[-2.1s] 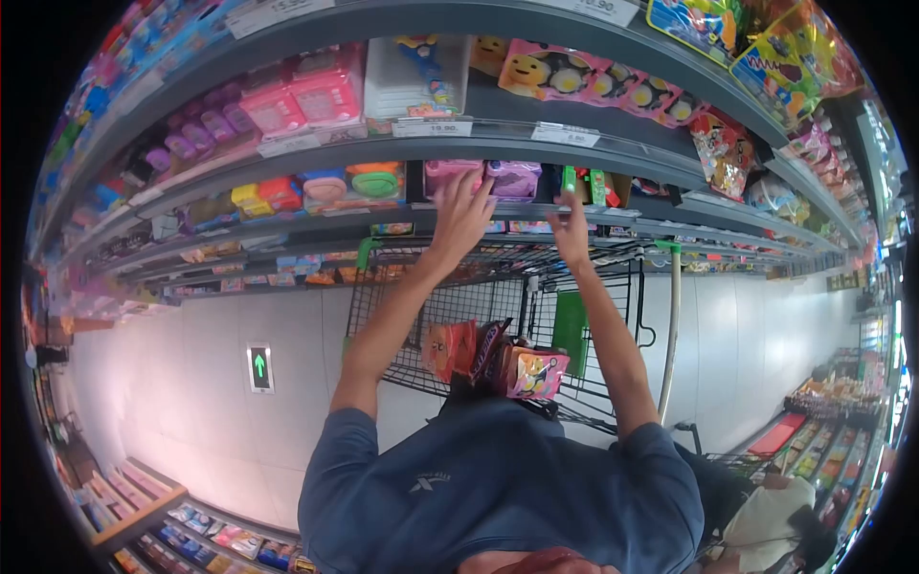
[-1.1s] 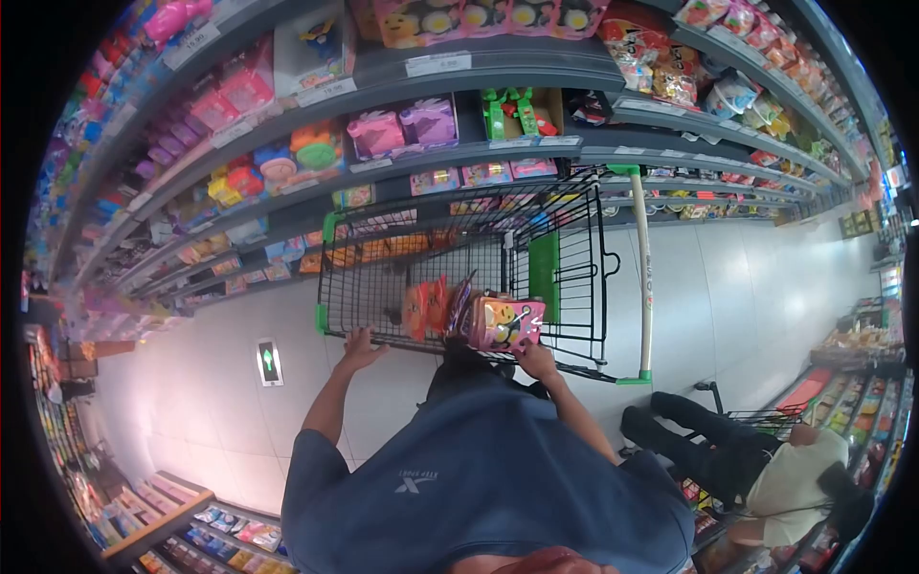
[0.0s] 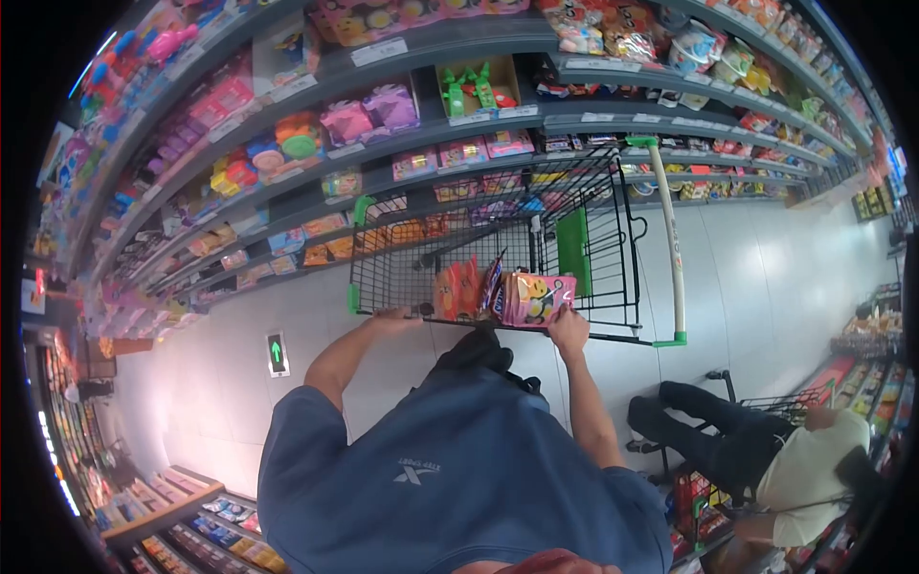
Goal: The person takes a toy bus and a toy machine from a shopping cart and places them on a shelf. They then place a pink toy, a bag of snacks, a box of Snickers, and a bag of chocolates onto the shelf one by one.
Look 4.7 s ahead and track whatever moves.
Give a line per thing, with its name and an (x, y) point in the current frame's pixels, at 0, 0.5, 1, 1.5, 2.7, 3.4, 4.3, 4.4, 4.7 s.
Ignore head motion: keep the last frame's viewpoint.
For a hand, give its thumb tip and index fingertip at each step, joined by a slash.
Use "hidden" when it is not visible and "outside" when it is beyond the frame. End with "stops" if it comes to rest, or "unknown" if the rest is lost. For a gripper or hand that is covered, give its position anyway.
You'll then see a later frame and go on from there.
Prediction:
wire shopping cart with green trim: (505, 247) (529, 231) (546, 222) (565, 211) (609, 213) (570, 219) (483, 223) stops
left hand: (422, 324)/(406, 310) (446, 313)/(434, 300) (472, 313)/(465, 296) (495, 303)/(486, 292) (533, 285)/(524, 285) (485, 301)/(480, 297) (412, 306)/(408, 298) (406, 307)/(403, 300) (402, 312)/(399, 305)
right hand: (559, 314)/(563, 314) (580, 295)/(584, 295) (606, 284)/(608, 288) (625, 278)/(628, 282) (657, 273)/(659, 278) (618, 283)/(622, 289) (545, 296)/(553, 299) (538, 296)/(547, 300) (529, 299)/(539, 305)

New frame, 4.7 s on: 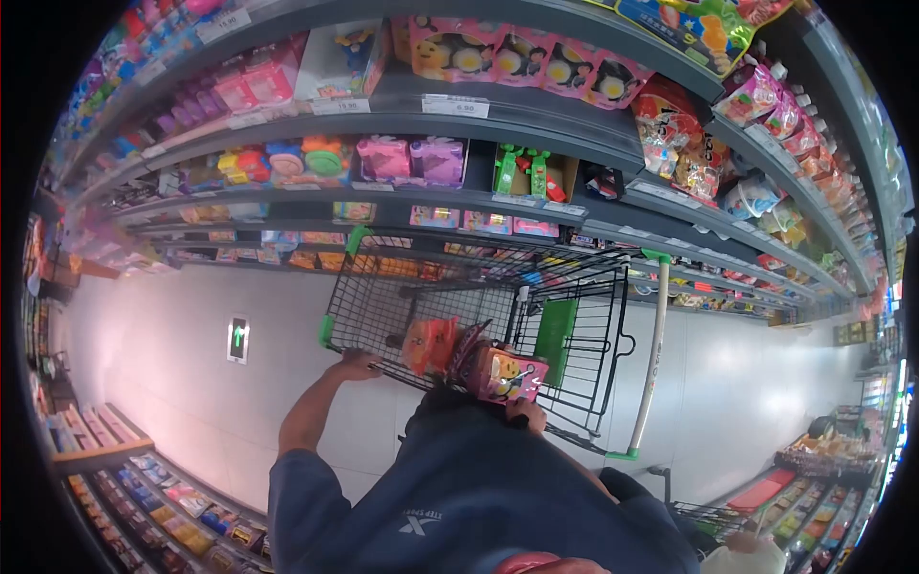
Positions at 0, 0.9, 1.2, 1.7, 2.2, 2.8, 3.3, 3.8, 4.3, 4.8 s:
wire shopping cart with green trim: (482, 313) (465, 316) (459, 308) (451, 303) (451, 300) (451, 297) (453, 296) (454, 299) (456, 306) (461, 312)
pink fried-egg candy bag: (515, 379) (515, 379) (515, 379) (515, 379) (515, 379) (515, 379) (515, 379) (515, 379) (515, 379) (492, 373)
left hand: (382, 376)/(380, 364) (362, 378)/(359, 371) (354, 370)/(353, 363) (353, 359)/(348, 360) (349, 338)/(342, 343) (347, 337)/(342, 339) (348, 337)/(343, 339) (347, 336)/(343, 338) (349, 339)/(344, 339) (412, 346)/(409, 335)
right hand: (513, 400)/(520, 406) (494, 402)/(502, 405) (486, 399)/(494, 401) (480, 398)/(489, 404) (483, 397)/(491, 401) (483, 398)/(490, 404) (483, 398)/(489, 403) (483, 397)/(489, 403) (482, 398)/(490, 403) (475, 377)/(477, 374)

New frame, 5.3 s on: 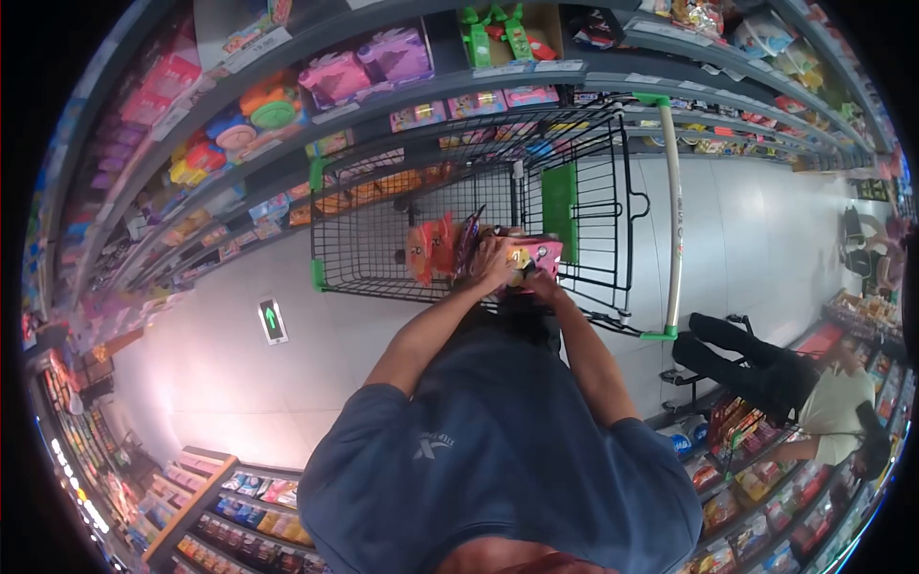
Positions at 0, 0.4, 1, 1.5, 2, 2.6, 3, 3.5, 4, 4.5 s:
pink fried-egg candy bag: (531, 261) (539, 259) (485, 195) outside outside outside outside outside stops
left hand: (515, 262)/(510, 239) (510, 256)/(507, 252) (450, 230)/(441, 235) (285, 25)/(275, 29) outside outside outside (381, 127)/(374, 112) (498, 263)/(495, 241) (508, 251)/(509, 241)
right hand: (518, 279)/(526, 284) (529, 281)/(537, 270) (510, 227)/(516, 202) outside outside outside outside (506, 133)/(514, 121) (525, 274)/(538, 271) (523, 281)/(531, 279)

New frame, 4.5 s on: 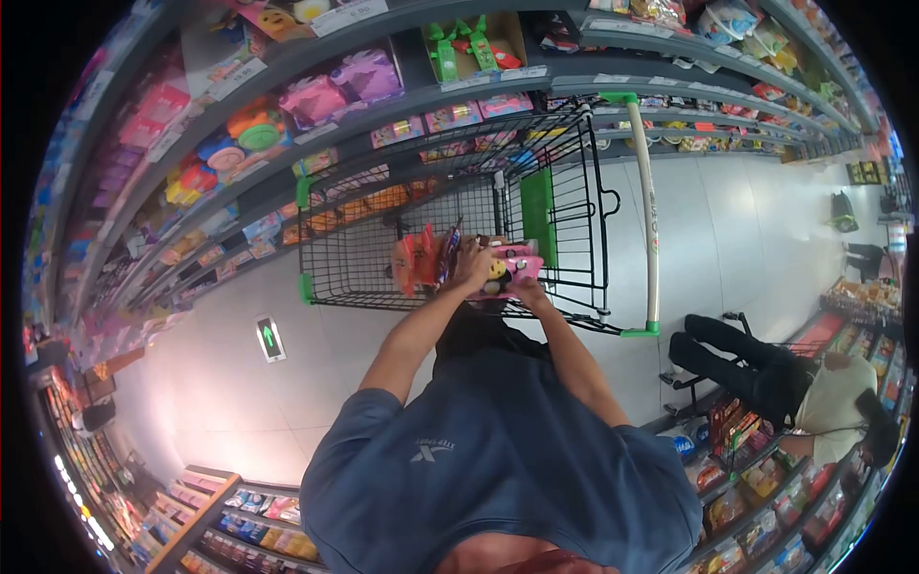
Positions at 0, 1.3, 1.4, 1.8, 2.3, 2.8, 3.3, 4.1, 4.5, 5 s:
pink fried-egg candy bag: (511, 268) (478, 131) (473, 122) (446, 75) outside outside outside outside stops
left hand: (487, 258)/(488, 248) (419, 161)/(425, 167) (412, 155)/(418, 160) (374, 114)/(380, 118) outside outside outside (330, 52)/(321, 36) (436, 242)/(440, 237) (476, 260)/(476, 246)
right hand: (505, 287)/(513, 285) (494, 156)/(496, 146) (487, 150)/(490, 136) (458, 98)/(463, 82) outside outside outside outside (483, 243)/(486, 237) (497, 280)/(501, 282)

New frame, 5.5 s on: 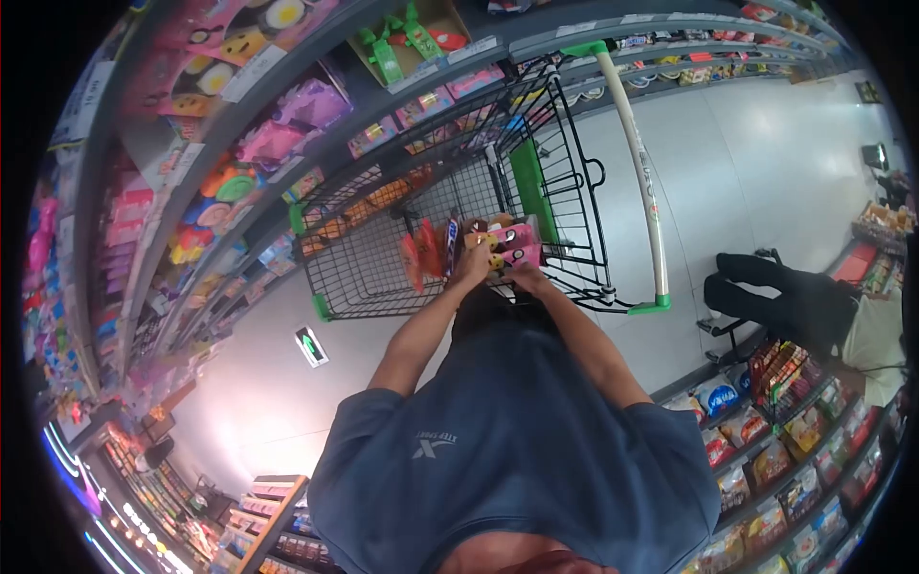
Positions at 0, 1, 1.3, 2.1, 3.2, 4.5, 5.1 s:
pink fried-egg candy bag: (510, 247) (456, 207) (435, 180) outside outside outside outside
left hand: (486, 254)/(485, 251) (424, 233)/(424, 235) (400, 208)/(399, 211) outside outside (436, 318)/(422, 300) (447, 323)/(430, 307)
right hand: (504, 276)/(509, 281) (481, 222)/(482, 194) (467, 194)/(463, 165) outside outside (499, 288)/(500, 280) (532, 300)/(540, 295)

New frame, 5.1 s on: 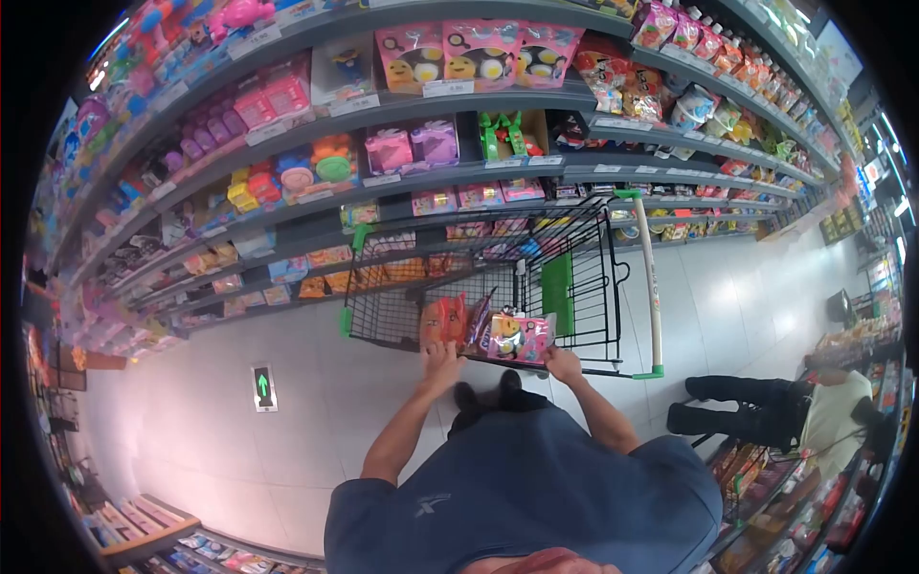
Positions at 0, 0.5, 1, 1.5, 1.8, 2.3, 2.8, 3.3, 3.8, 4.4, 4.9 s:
wire shopping cart with green trim: (495, 280) (528, 291) (559, 280) (573, 272) (571, 265) stops
pink fried-egg candy bag: (520, 339) (520, 339) (520, 339) (520, 339) (520, 339) (520, 339) (593, 312) (598, 306) (606, 251) (639, 101) (618, 70)
left hand: (465, 360)/(452, 342) (505, 366)/(493, 350) (537, 354)/(524, 346) (559, 344)/(544, 340) (559, 339)/(541, 333) (578, 302)/(570, 304) (582, 293)/(582, 282) (590, 293)/(588, 286) (597, 259)/(592, 261) (625, 107)/(614, 104) (614, 79)/(592, 51)
right hand: (543, 354)/(547, 355) (583, 351)/(585, 354) (610, 340)/(612, 340) (629, 327)/(631, 328) (633, 322)/(634, 321) (630, 318)/(630, 319) (623, 318)/(623, 314) (621, 313)/(625, 308) (635, 248)/(632, 242) (665, 109)/(668, 100) (632, 83)/(637, 76)

